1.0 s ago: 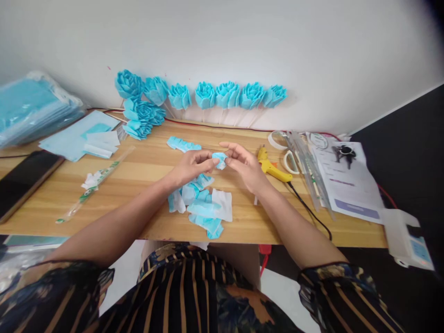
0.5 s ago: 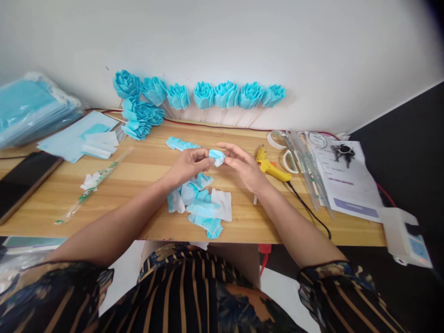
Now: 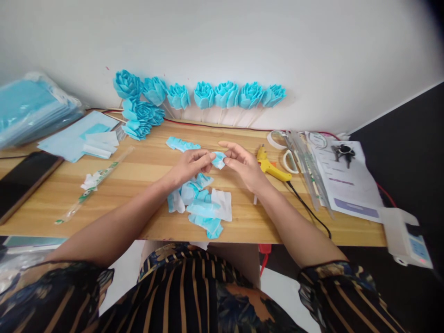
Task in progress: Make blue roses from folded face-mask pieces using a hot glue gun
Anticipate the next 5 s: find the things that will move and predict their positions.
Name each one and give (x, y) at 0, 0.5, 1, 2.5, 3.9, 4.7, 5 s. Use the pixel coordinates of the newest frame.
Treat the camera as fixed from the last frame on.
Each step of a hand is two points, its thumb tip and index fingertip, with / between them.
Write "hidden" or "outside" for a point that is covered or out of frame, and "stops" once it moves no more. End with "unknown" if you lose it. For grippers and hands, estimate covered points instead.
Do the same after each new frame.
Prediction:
left hand: (218, 155)/(209, 170) (218, 158)/(212, 164) (213, 150)/(209, 157) (214, 152)/(208, 162) (217, 162)/(213, 165) stops
right hand: (222, 159)/(218, 144) (218, 163)/(214, 145) (222, 157)/(220, 140) (221, 163)/(217, 143) (224, 156)/(223, 140) (233, 147)/(228, 136) (229, 149)/(223, 147)

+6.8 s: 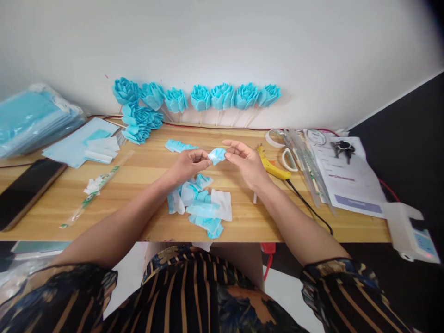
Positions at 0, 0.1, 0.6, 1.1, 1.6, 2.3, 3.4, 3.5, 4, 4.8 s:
folded blue mask petal: (217, 155) (218, 154) (192, 129) (182, 110) (181, 132) (186, 137) (191, 143) (191, 144) (191, 144) (200, 146)
yellow hot glue gun: (268, 164) (268, 164) (262, 163) (281, 147) (219, 148) (217, 152) (219, 149) (219, 149) (216, 150) (260, 153)
left hand: (214, 163)/(207, 166) (213, 161)/(207, 164) (193, 136)/(188, 145) (183, 120)/(179, 129) (183, 138)/(178, 143) (186, 144)/(185, 148) (189, 150)/(189, 154) (189, 150)/(189, 154) (189, 150)/(189, 154) (195, 153)/(192, 159)
right hand: (225, 153)/(222, 142) (232, 147)/(227, 137) (275, 174)/(264, 156) (268, 152)/(266, 150) (215, 148)/(218, 164) (212, 158)/(213, 163) (214, 153)/(222, 166) (214, 153)/(222, 166) (211, 157)/(213, 158) (256, 152)/(251, 143)

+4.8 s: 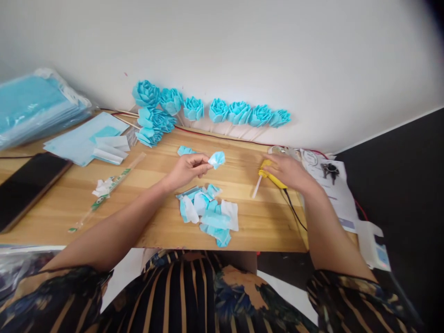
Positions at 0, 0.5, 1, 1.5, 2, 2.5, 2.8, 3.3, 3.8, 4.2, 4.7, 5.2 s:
folded blue mask petal: (217, 160) (218, 155) (213, 163) (209, 164) stops
left hand: (212, 166)/(208, 171) (208, 160)/(210, 164) (193, 164)/(201, 166) (193, 164)/(201, 164) (194, 164)/(202, 163) (197, 166)/(205, 162) (197, 166)/(204, 163) (197, 165)/(204, 162) (196, 166)/(203, 166) stops
right hand: (262, 168)/(257, 158) (227, 150)/(227, 153) (217, 157)/(218, 161) (215, 159)/(214, 163) (215, 159)/(214, 164) (214, 159)/(213, 164) (216, 158)/(212, 162) (214, 160)/(206, 150) (217, 158)/(209, 149) (216, 158)/(209, 150) (220, 157)/(213, 148) (216, 160)/(211, 151)

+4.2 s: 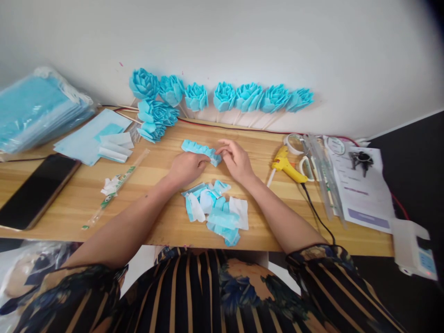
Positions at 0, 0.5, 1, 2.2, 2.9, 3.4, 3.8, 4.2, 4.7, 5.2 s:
right hand: (224, 152)/(215, 143) (228, 150)/(220, 141) (223, 154)/(218, 144) (221, 155)/(213, 143) (225, 151)/(215, 140) (223, 157)/(209, 143) (232, 155)/(222, 135) (228, 159)/(215, 144) (231, 159)/(217, 149) (228, 159)/(215, 149)

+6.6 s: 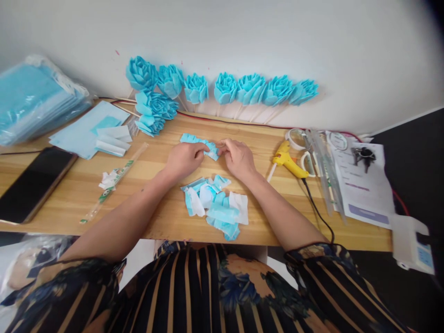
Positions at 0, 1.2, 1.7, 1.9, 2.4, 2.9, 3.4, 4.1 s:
right hand: (229, 154)/(216, 146) (232, 153)/(220, 143) (226, 157)/(211, 148) (227, 155)/(214, 145) (229, 152)/(217, 141) (226, 152)/(212, 139) (232, 149)/(220, 134) (224, 153)/(211, 141)

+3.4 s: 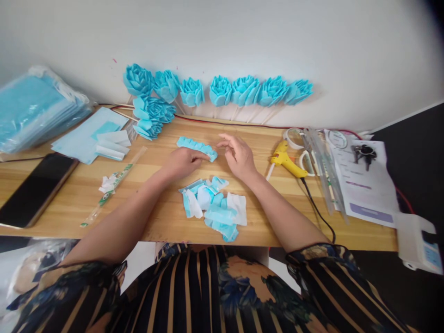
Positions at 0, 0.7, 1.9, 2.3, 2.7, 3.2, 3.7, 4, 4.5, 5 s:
left hand: (198, 159)/(209, 159) (198, 158)/(207, 158) (176, 121)/(175, 139) (179, 127)/(181, 134) (219, 165)/(209, 157) (215, 161)/(207, 160) (212, 157)/(204, 158) (187, 121)/(180, 137) (183, 120)/(180, 137) (182, 121)/(178, 143)
right hand: (229, 150)/(216, 136) (221, 154)/(208, 143) (223, 145)/(216, 137) (226, 149)/(217, 151) (212, 154)/(212, 135) (211, 154)/(209, 134) (219, 149)/(206, 134) (231, 137)/(222, 130) (221, 147)/(215, 138) (218, 151)/(213, 140)

